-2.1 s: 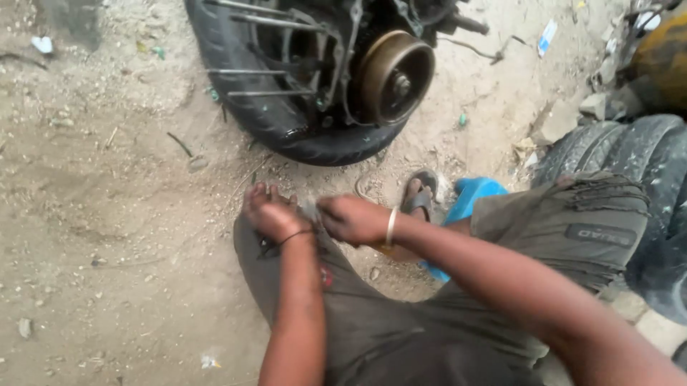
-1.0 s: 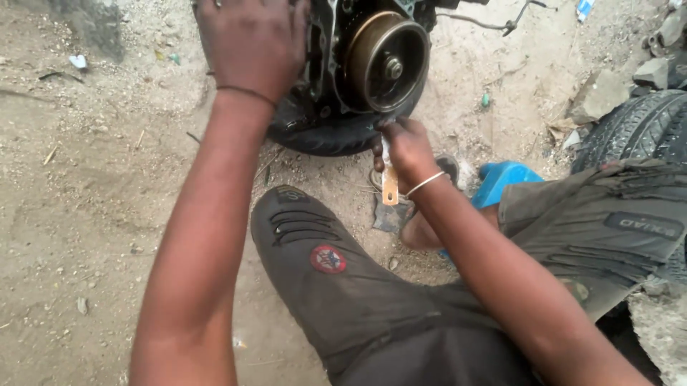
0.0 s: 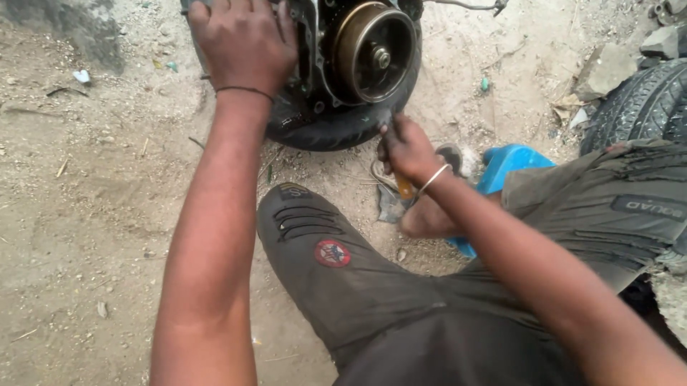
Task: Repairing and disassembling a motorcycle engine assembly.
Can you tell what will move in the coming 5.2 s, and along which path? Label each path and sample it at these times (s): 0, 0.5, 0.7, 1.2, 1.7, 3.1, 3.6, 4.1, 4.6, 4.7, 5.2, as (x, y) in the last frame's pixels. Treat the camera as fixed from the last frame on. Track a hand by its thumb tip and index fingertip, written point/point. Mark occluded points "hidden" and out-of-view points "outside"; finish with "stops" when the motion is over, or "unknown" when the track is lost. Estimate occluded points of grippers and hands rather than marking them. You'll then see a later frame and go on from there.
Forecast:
orange-handled flat scraper blade: (397, 159) (369, 155) (369, 154) (380, 169) (376, 143) (357, 141) (366, 150) (382, 153) (560, 146) (529, 140) (443, 154)
left hand: outside/(255, 7) outside/(261, 11) outside/(264, 9) outside/(260, 7) outside/(266, 19) outside/(268, 3) outside/(268, 5) outside (295, 32)/(277, 26) (321, 92)/(309, 92) (322, 125)/(326, 119)
right hand: (382, 127)/(378, 122) (364, 122)/(376, 108) (362, 113)/(365, 118) (360, 161)/(366, 163) (376, 123)/(369, 115) (367, 104)/(358, 107) (367, 104)/(353, 109) (396, 117)/(383, 122) (527, 143)/(499, 141) (508, 144)/(475, 141) (419, 165)/(396, 143)

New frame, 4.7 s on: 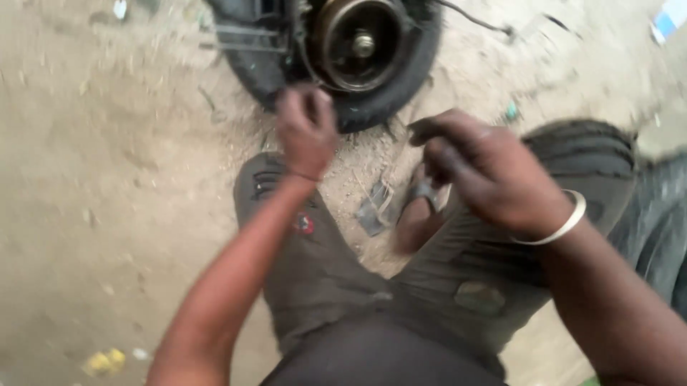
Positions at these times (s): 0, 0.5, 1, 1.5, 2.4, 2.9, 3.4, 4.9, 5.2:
orange-handled flat scraper blade: (451, 153) (406, 159) (389, 105) (380, 108) (362, 127) (360, 139) (350, 142) (346, 149) (349, 152)
left hand: (324, 87)/(319, 87) (327, 117)/(333, 114) (341, 122)/(334, 114) (339, 114)/(343, 113) (335, 107)/(341, 109) (342, 110)/(343, 116) (337, 105)/(341, 113) (344, 105)/(342, 114) (346, 107)/(343, 114)
right hand: (428, 150)/(412, 146) (382, 163)/(373, 142) (353, 112)/(359, 110) (347, 112)/(354, 116) (344, 110)/(342, 108) (352, 113)/(349, 113) (346, 105)/(341, 105) (355, 110)/(346, 107) (359, 116)/(348, 115)

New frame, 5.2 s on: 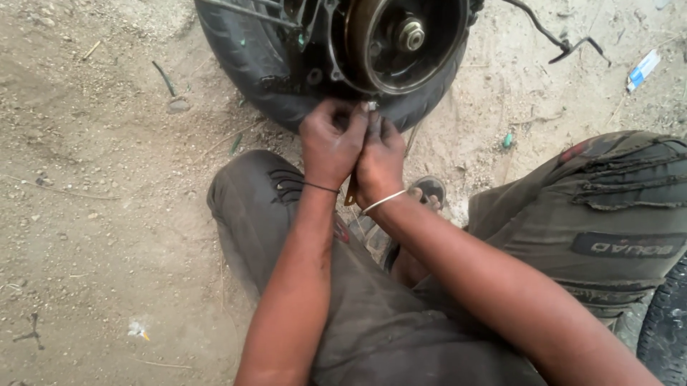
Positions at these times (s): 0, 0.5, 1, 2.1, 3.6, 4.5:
orange-handled flat scraper blade: (360, 155) (363, 154) (388, 139) (431, 144) (400, 167) (383, 135)
left hand: (364, 104)/(356, 112) (364, 103)/(356, 113) (368, 109)/(361, 110) (295, 115)/(298, 110) (305, 77)/(301, 69) (301, 77)/(278, 63)
right hand: (373, 113)/(357, 111) (375, 110)/(358, 111) (384, 110)/(374, 118) (425, 113)/(427, 119) (370, 141)/(375, 132) (368, 117)/(368, 119)

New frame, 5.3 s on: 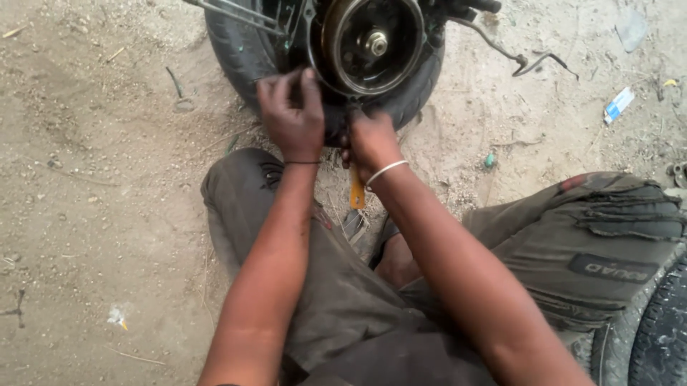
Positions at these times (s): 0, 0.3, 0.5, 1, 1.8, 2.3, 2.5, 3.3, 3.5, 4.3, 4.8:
orange-handled flat scraper blade: (355, 163) (383, 172) (374, 176) (365, 141) (385, 115) (381, 115) (371, 125) (369, 123) (372, 129) (357, 149) (391, 122)
left hand: (309, 74)/(304, 78) (299, 75)/(301, 80) (297, 75)/(299, 76) (298, 78)/(296, 74) (345, 118)/(287, 69) (346, 110)/(285, 71) (347, 114)/(288, 69) (344, 112)/(288, 71) (345, 113)/(288, 69) (346, 121)/(300, 77) (348, 119)/(288, 74)
right hand: (352, 112)/(345, 124) (370, 126)/(372, 138) (358, 130)/(354, 146) (350, 120)/(353, 127) (347, 109)/(365, 119) (350, 109)/(363, 120) (346, 114)/(354, 120) (352, 106)/(354, 111) (351, 106)/(351, 112) (356, 116)/(350, 112) (361, 107)/(364, 114)

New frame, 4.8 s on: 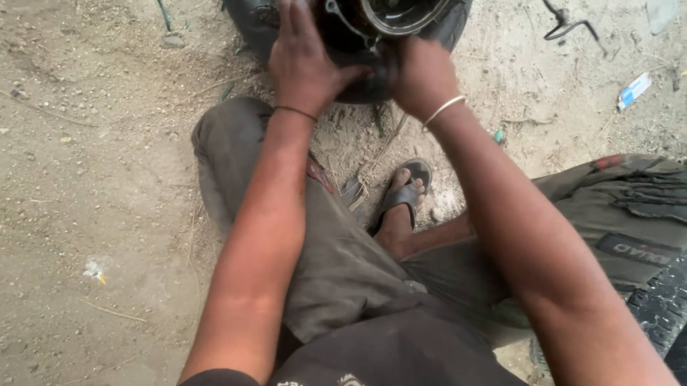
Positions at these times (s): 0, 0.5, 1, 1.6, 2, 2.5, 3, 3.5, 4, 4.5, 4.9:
orange-handled flat scraper blade: (413, 75) (382, 108) (461, 100) (422, 82) (424, 83) (516, 71) (387, 117) (353, 110) (364, 93) (380, 102) (417, 162)
left hand: (365, 65)/outside (368, 68)/(317, 3) (329, 31)/(330, 1) (326, 26)/(332, 2) (329, 28)/(335, 2) (325, 32)/(331, 3) (329, 31)/(336, 7) (329, 31)/(336, 10) (327, 35)/(332, 9) outside outside
right hand: (382, 53)/(384, 63) (377, 57)/(370, 64) (437, 75)/(438, 87) (400, 68)/(409, 82) (401, 67)/(409, 83) (486, 48)/(487, 73) (380, 83)/(377, 77) (384, 66)/(372, 71) (402, 59)/(398, 58) (414, 90)/(412, 85) (419, 108)/(409, 126)

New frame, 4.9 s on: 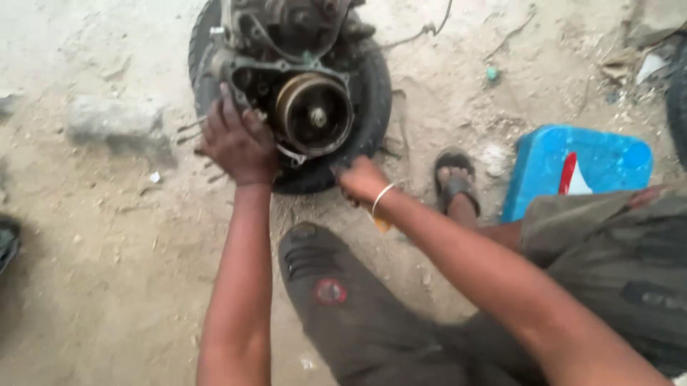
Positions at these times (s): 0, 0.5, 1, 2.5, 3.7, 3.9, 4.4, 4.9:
orange-handled flat scraper blade: (361, 198) (327, 193) (313, 182) (344, 192) (319, 179) (325, 178) stops
left hand: (244, 112)/(222, 89) (245, 110)/(222, 85) (251, 110)/(227, 85) (251, 120)/(229, 102) (292, 110)/(273, 93) (311, 137)/(300, 137) (320, 180)/(315, 190) (320, 181)/(317, 194)
right hand: (330, 165)/(334, 181) (336, 155)/(328, 163) (335, 155)/(327, 152) (326, 166)/(334, 161) (332, 153)/(330, 153) (335, 152)/(330, 156) (344, 147)/(336, 147) (346, 151)/(339, 147)

